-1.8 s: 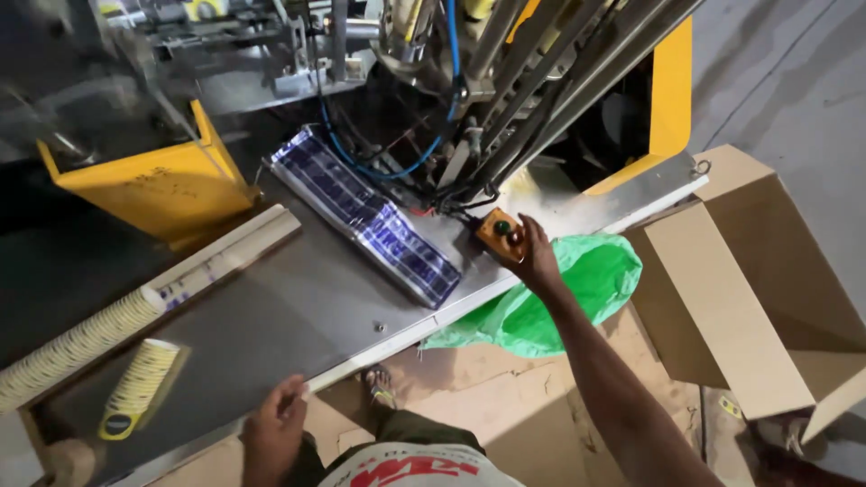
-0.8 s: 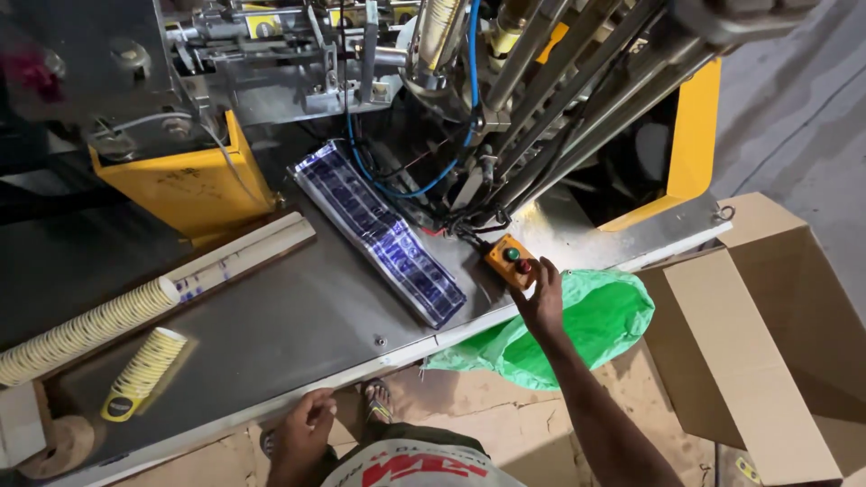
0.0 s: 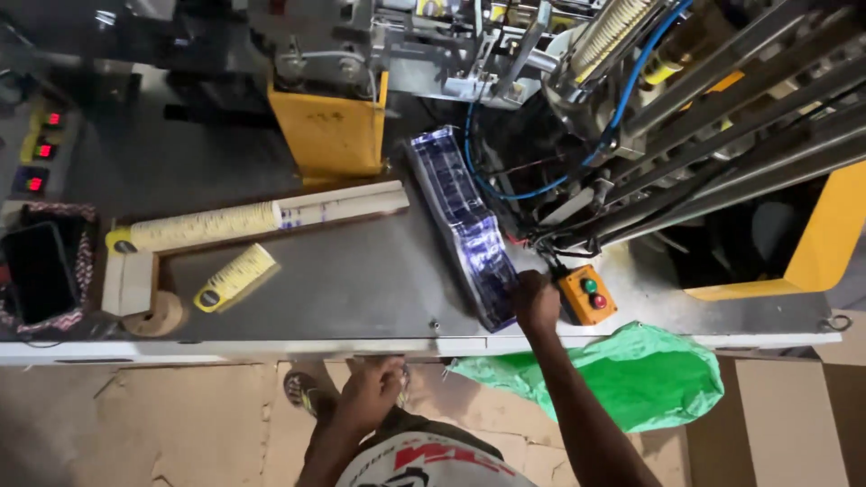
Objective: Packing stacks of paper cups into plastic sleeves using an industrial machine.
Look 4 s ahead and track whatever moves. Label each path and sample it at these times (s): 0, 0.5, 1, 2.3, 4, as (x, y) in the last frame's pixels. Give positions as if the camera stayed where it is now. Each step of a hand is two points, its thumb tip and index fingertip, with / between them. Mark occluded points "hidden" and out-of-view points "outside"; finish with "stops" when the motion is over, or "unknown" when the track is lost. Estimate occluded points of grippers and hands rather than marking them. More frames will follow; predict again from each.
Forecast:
clear plastic sleeve with blue print: hidden hidden (485, 263) (274, 419) outside
left hand: (396, 377)/(397, 361) (474, 323)/(473, 315) (475, 298)/(456, 291) (269, 430)/(244, 396) outside
right hand: (512, 280)/(526, 269) (530, 263)/(528, 257) (510, 266)/(515, 262) (316, 342)/(289, 302) outside

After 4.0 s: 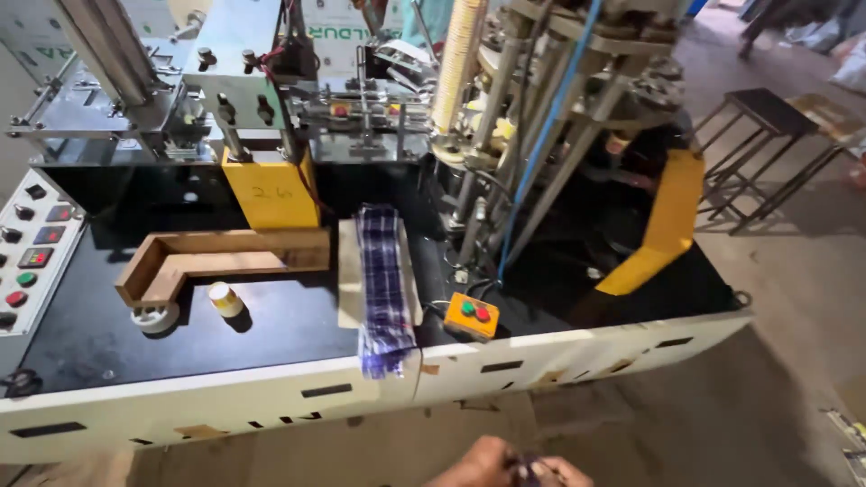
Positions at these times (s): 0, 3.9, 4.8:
clear plastic sleeve with blue print: (528, 472) (653, 439) (658, 438)
left hand: (514, 465)/(515, 461) (665, 429)/(671, 420) (649, 419)/(640, 415)
right hand: (539, 461)/(536, 462) (658, 459)/(675, 472) (682, 400)/(679, 397)

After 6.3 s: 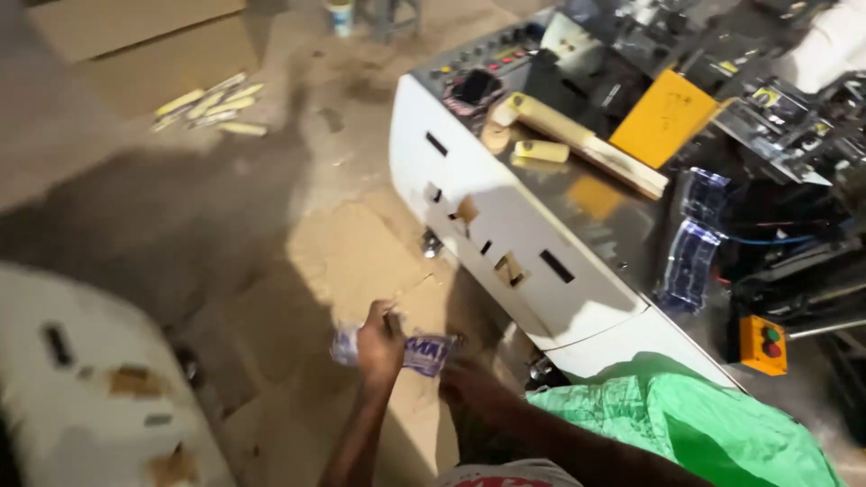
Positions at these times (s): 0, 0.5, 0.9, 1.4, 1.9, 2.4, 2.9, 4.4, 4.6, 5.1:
long stack of yellow paper cups: (552, 124) (570, 90) (561, 104) (559, 106) (568, 98) (575, 62) (522, 69) (467, 210) (474, 145) outside
clear plastic sleeve with blue print: (406, 352) (521, 172) (497, 171) (490, 164) (489, 162) (503, 118) (499, 102) (444, 235) (483, 228) outside
left hand: (391, 306)/(389, 304) (533, 114)/(529, 111) (523, 112)/(524, 109) (515, 118)/(518, 113) (513, 116)/(514, 113) (523, 83)/(533, 74) (518, 93)/(541, 71) (493, 274)/(489, 272) (472, 201)/(466, 209) outside/(479, 1)
right hand: (442, 374)/(442, 385) (589, 143)/(586, 143) (583, 152)/(592, 130) (576, 164)/(596, 147) (600, 157)/(615, 138) (568, 144)/(570, 141) (539, 88)/(524, 102) (460, 266)/(454, 253) (485, 218)/(472, 211) outside

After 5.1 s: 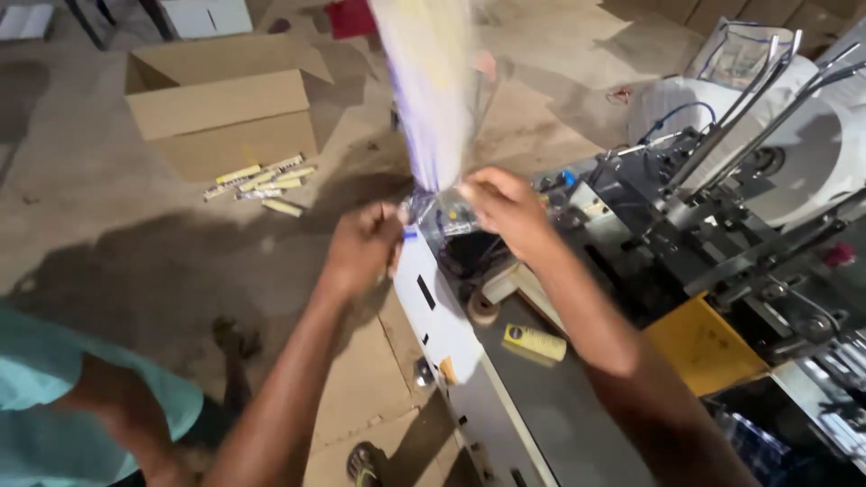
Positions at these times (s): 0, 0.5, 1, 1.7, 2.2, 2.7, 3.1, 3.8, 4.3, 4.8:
long stack of yellow paper cups: (426, 81) (426, 271) (453, 384) (441, 365) (342, 326) (332, 267) hidden hidden hidden hidden
short stack of yellow paper cups: (534, 342) (534, 342) (534, 342) (534, 342) (534, 342) (534, 342) (538, 339) (566, 269) stops
clear plastic sleeve with blue print: (426, 115) (426, 267) (453, 370) (442, 360) (343, 324) (332, 267) hidden hidden hidden hidden
left hand: (402, 212)/(405, 223) (397, 241)/(404, 256) (467, 324)/(469, 314) (433, 350)/(430, 344) (336, 321)/(341, 309) (299, 352)/(308, 331) (484, 350)/(500, 322) (529, 314)/(557, 296) unknown
right hand: (471, 188)/(467, 183) (462, 243)/(455, 244) (479, 302)/(470, 292) (456, 344)/(450, 335) (358, 331)/(357, 326) (372, 323)/(373, 312) (557, 374)/(579, 367) (705, 381)/(744, 377) outside outside

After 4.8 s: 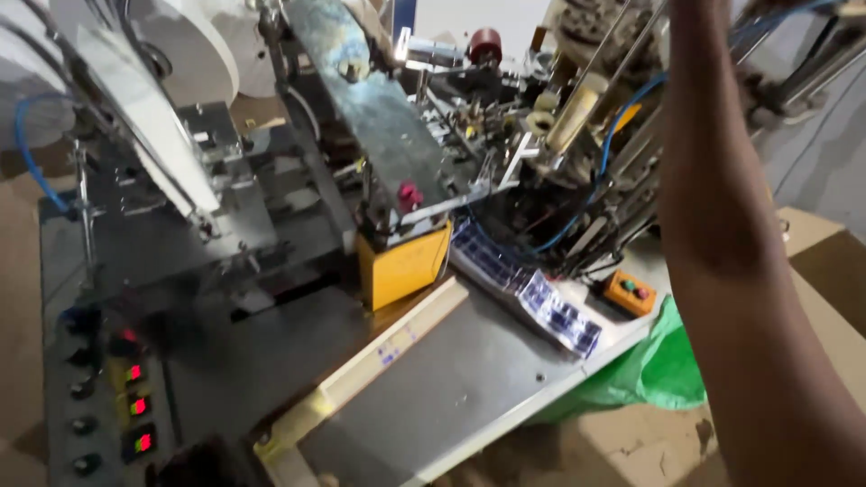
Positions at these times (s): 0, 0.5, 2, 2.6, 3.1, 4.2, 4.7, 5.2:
long stack of yellow paper cups: (532, 179) (446, 325) (386, 359) (381, 360) (355, 382) stops
clear plastic sleeve with blue print: hidden hidden hidden hidden hidden hidden (551, 311) (486, 341)
left hand: (341, 485)/(324, 463) (308, 457)/(281, 412) (394, 388)/(360, 354) (389, 374)/(371, 345) (387, 369)/(374, 344) (494, 428)/(481, 411) (561, 334)/(557, 331) outside
right hand: (627, 1)/outside (389, 375)/(407, 338) (424, 354)/(417, 336) (396, 368)/(380, 341) (453, 335)/(446, 300) (600, 295)/(599, 295) (577, 304)/(563, 321) (508, 284)/(504, 267)

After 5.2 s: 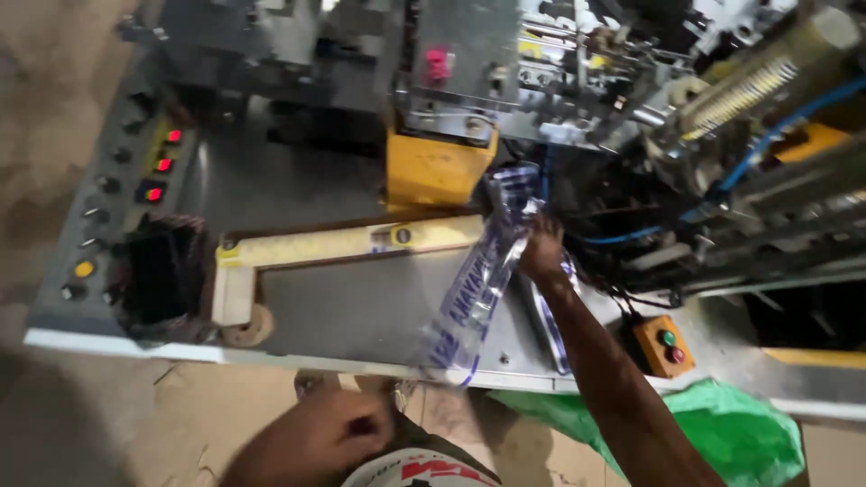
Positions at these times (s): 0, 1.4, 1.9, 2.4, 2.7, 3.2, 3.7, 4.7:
clear plastic sleeve with blue print: (476, 291) (434, 269) (365, 324) (308, 416) (292, 454) outside outside (272, 320)
left hand: (382, 432)/(379, 423) (388, 322)/(358, 263) (306, 367)/(305, 362) (289, 429)/(283, 416) (263, 451)/(262, 456) outside outside (237, 260)/(229, 255)
right hand: (532, 252)/(539, 233) (504, 224)/(520, 216) (503, 226)/(519, 202) (303, 399)/(301, 394) (291, 430)/(294, 431) outside/(283, 484) outside/(292, 482) (350, 260)/(347, 244)

